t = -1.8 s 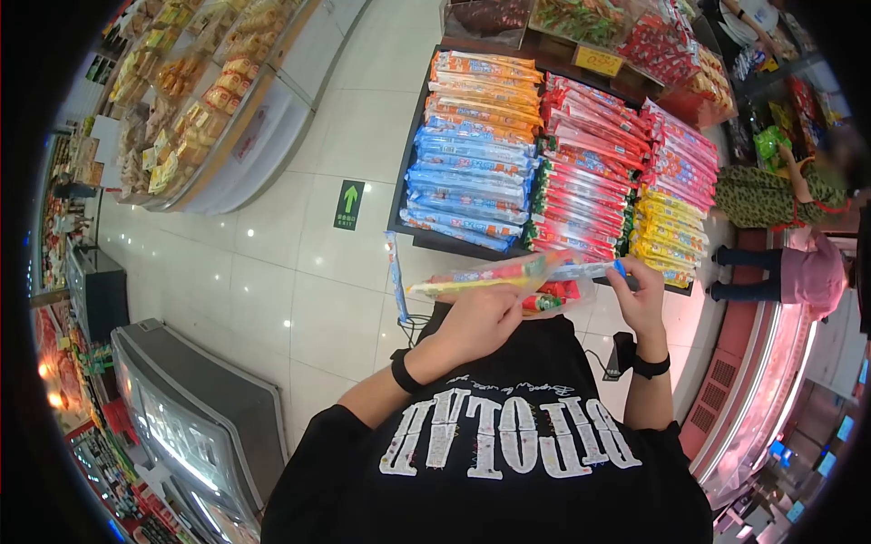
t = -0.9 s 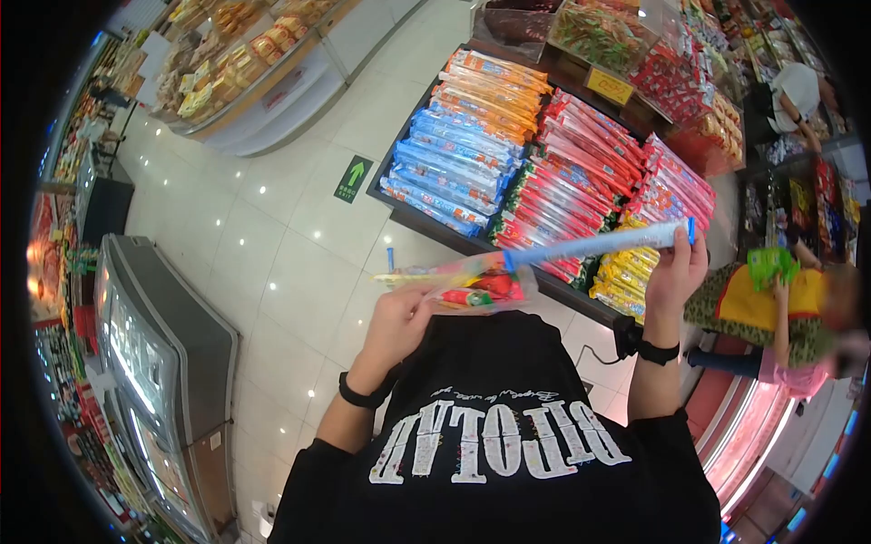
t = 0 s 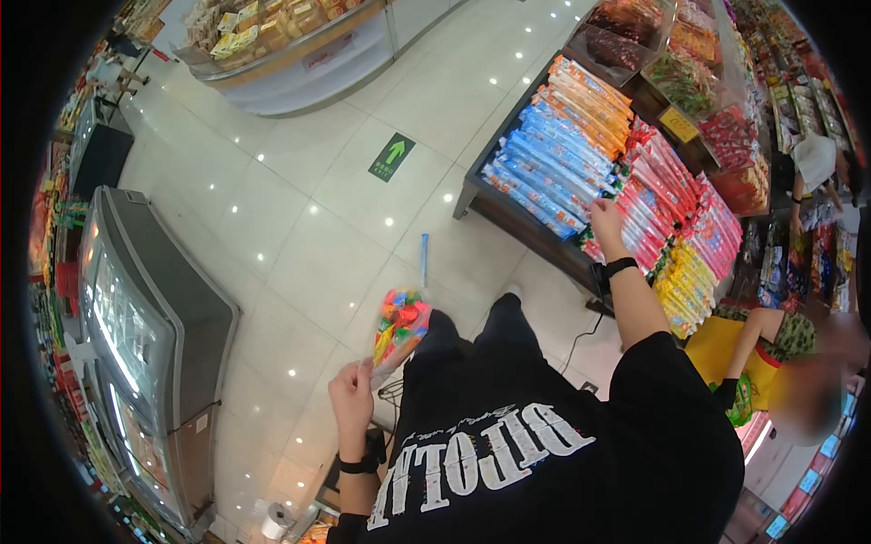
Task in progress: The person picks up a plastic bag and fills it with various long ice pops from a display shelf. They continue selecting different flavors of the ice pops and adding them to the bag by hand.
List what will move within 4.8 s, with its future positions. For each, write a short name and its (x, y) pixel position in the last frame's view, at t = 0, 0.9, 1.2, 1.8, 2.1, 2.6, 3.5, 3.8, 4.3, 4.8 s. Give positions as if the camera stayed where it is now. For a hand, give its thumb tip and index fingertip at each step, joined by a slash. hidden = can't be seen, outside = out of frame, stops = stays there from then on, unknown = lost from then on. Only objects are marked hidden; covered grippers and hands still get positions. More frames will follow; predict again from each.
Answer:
clear plastic bag of ice pops: (399, 330) (330, 144) (367, 77) (403, 72) (414, 101) (415, 111) (435, 71) (438, 74) (484, 76) (671, 210)
blue ice pop: (558, 184) (563, 164) hidden hidden hidden hidden hidden hidden hidden hidden
blue ice pop: (425, 258) (425, 258) (425, 258) (425, 258) (425, 258) (422, 275) (619, 280) (600, 170) (583, 148) hidden
left hand: (365, 365)/(369, 367) (281, 141)/(289, 148) (333, 70)/(335, 80) (382, 39)/(381, 47) (405, 70)/(401, 73) (413, 85)/(410, 90) (398, 39)/(394, 49) (380, 37)/(385, 47) (425, 50)/(426, 64) (665, 165)/(657, 184)
right hand: (591, 204)/(593, 201) (595, 184)/(605, 187) (568, 237)/(580, 247) (416, 284)/(417, 291) (415, 286)/(414, 288) (424, 289)/(419, 290) (631, 325)/(629, 325) (633, 193)/(633, 194) (611, 169)/(624, 168) (653, 255)/(668, 202)

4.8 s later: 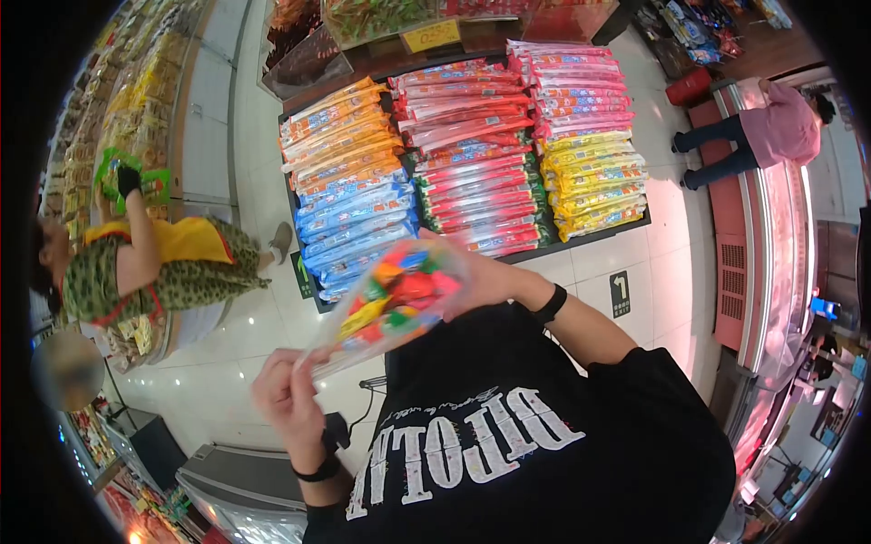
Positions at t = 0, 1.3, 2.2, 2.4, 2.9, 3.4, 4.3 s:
clear plastic bag of ice pops: (399, 295) (533, 229) (529, 223) (530, 221) (544, 238) (532, 227) (510, 228)
blue ice pop: hidden hidden hidden hidden hidden (468, 191) (349, 237)
yellow ice pop: hidden hidden hidden hidden hidden (497, 220) (473, 219)
left hand: (301, 358)/(317, 377) (481, 239)/(478, 248) (487, 269)/(479, 260) (499, 258)/(490, 239) (528, 210)/(532, 193) (430, 194)/(423, 187) (305, 261)/(302, 260)
right hand: (447, 319)/(420, 237) (563, 254)/(554, 196) (562, 196)/(560, 173) (557, 196)/(554, 178) (555, 220)/(546, 197) (559, 208)/(553, 171) (552, 202)/(548, 170)

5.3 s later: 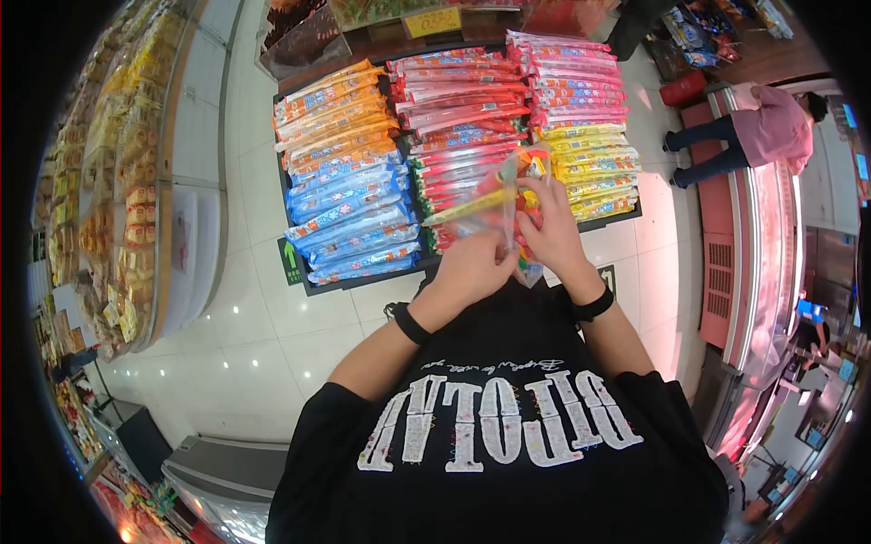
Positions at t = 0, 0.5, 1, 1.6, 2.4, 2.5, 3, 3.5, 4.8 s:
clear plastic bag of ice pops: (506, 215) (519, 202) (502, 199) (504, 187) (529, 184) (526, 186) (537, 191) (525, 205) (514, 212)
yellow ice pop: (472, 207) (486, 202) (475, 201) (521, 176) (591, 146) (577, 144) (588, 130) (588, 130) hidden
left hand: (515, 255)/(494, 256) (505, 244)/(498, 251) (510, 231)/(507, 234) (495, 223)/(491, 229) (485, 233)/(489, 243) (482, 236)/(487, 246) (500, 250)/(504, 261) (499, 254)/(499, 265) (478, 272)/(482, 280)
right hand: (524, 214)/(525, 179) (541, 192)/(535, 173) (520, 188)/(518, 174) (570, 156)/(571, 150) (642, 144)/(638, 139) (631, 147)/(628, 142) (622, 152)/(616, 145) (538, 204)/(537, 193) (533, 152)/(531, 150)

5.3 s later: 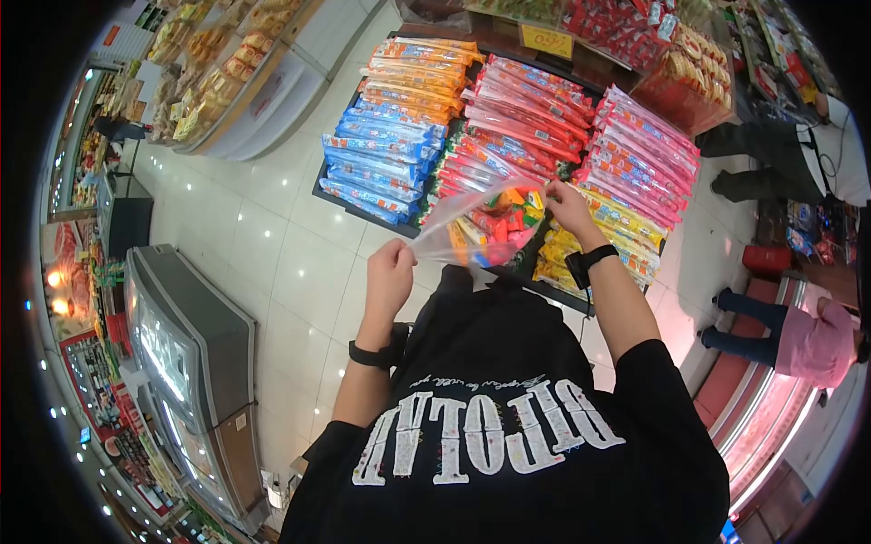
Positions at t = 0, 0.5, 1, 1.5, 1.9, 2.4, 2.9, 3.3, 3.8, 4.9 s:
red ice pop: hidden (484, 220) (494, 218) (575, 189) (548, 90) (538, 95) hidden hidden hidden hidden
yellow ice pop: hidden hidden hidden hidden (475, 236) (476, 236) (483, 229) (489, 227) (616, 231) (623, 221)
orange ice pop: hidden hidden hidden hidden (460, 243) (460, 241) (472, 238) (479, 238) (486, 228) (480, 235)
left hand: (405, 249)/(408, 260) (413, 246)/(415, 258) (423, 244)/(423, 256) (414, 244)/(419, 257) (411, 251)/(415, 263) (410, 249)/(413, 259) (429, 243)/(429, 254) (435, 242)/(437, 251) (421, 237)/(427, 248) (438, 248)/(440, 259)
right hand: (543, 199)/(543, 191) (500, 221)/(497, 212) (508, 225)/(511, 214) (679, 169)/(673, 164) (609, 106)/(606, 101) (590, 119)/(591, 109) (498, 237)/(501, 231) (505, 232)/(508, 228) (699, 239)/(700, 233) (486, 240)/(493, 236)

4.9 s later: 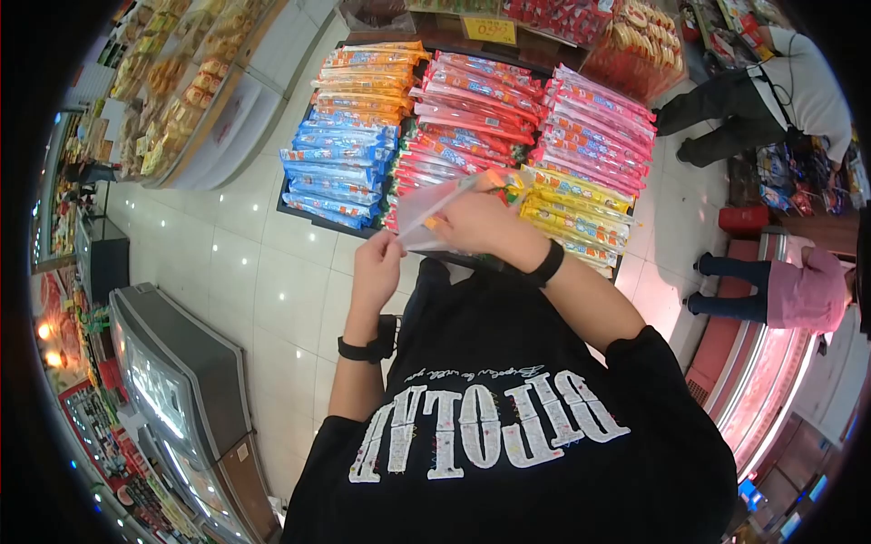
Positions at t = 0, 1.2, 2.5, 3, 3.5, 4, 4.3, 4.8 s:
clear plastic bag of ice pops: (438, 216) (422, 203) (414, 185) (419, 197) (437, 235) (427, 238) (420, 235) (437, 225)
orange ice pop: (435, 223) (557, 210) hidden hidden hidden hidden hidden hidden
yellow ice pop: hidden hidden (470, 175) (464, 184) (461, 218) (451, 222) (439, 222) (564, 231)
left hand: (395, 241)/(399, 252) (354, 216)/(356, 225) (354, 202)/(355, 211) (362, 216)/(361, 224) (400, 238)/(399, 244) (406, 242)/(402, 252) (403, 244)/(393, 257) (386, 201)/(387, 220)
right hand: (442, 227)/(449, 223) (651, 229)/(637, 224) (490, 188)/(492, 180) (457, 196)/(476, 201) (465, 236)/(475, 240) (453, 236)/(471, 202) (433, 236)/(446, 220) (611, 237)/(613, 228)

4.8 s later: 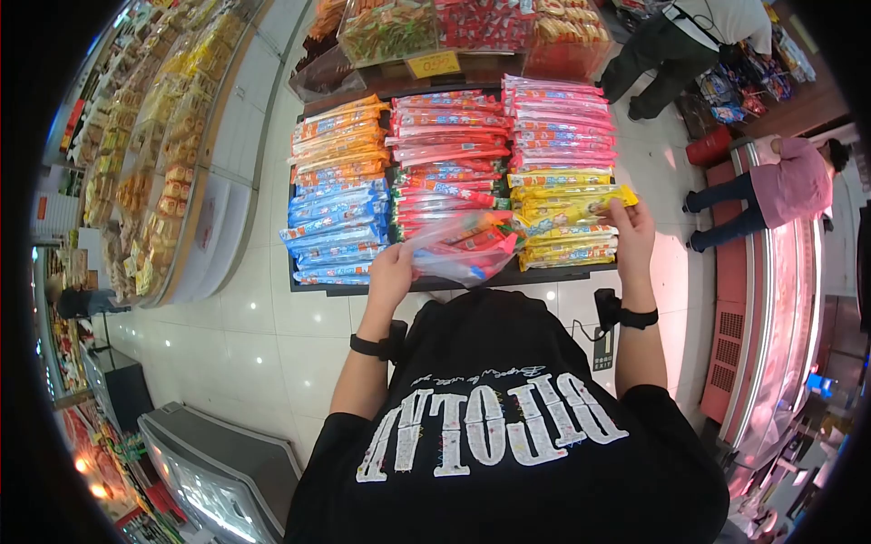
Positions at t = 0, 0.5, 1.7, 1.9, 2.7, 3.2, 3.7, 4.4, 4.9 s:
clear plastic bag of ice pops: (460, 249) (458, 245) (446, 246) (432, 244) (412, 243) (415, 254) (402, 256) (407, 248) (411, 239)
orange ice pop: hidden hidden (466, 219) (456, 223) (436, 228) (407, 204) (329, 141) (329, 149) (329, 149)
left hand: (408, 243)/(412, 260) (393, 244)/(401, 252) (406, 268)/(405, 282) (396, 267)/(393, 281) (376, 257)/(375, 270) (362, 260)/(366, 274) (360, 261)/(363, 274) (363, 255)/(362, 270) (373, 259)/(374, 273)
right hand: (612, 200)/(610, 193) (641, 209)/(636, 208) (473, 229)/(476, 208) (460, 228)/(459, 211) (435, 229)/(434, 218) (448, 160)/(448, 151) (365, 117)/(372, 119) (414, 240)/(420, 241) (435, 261)/(438, 254)

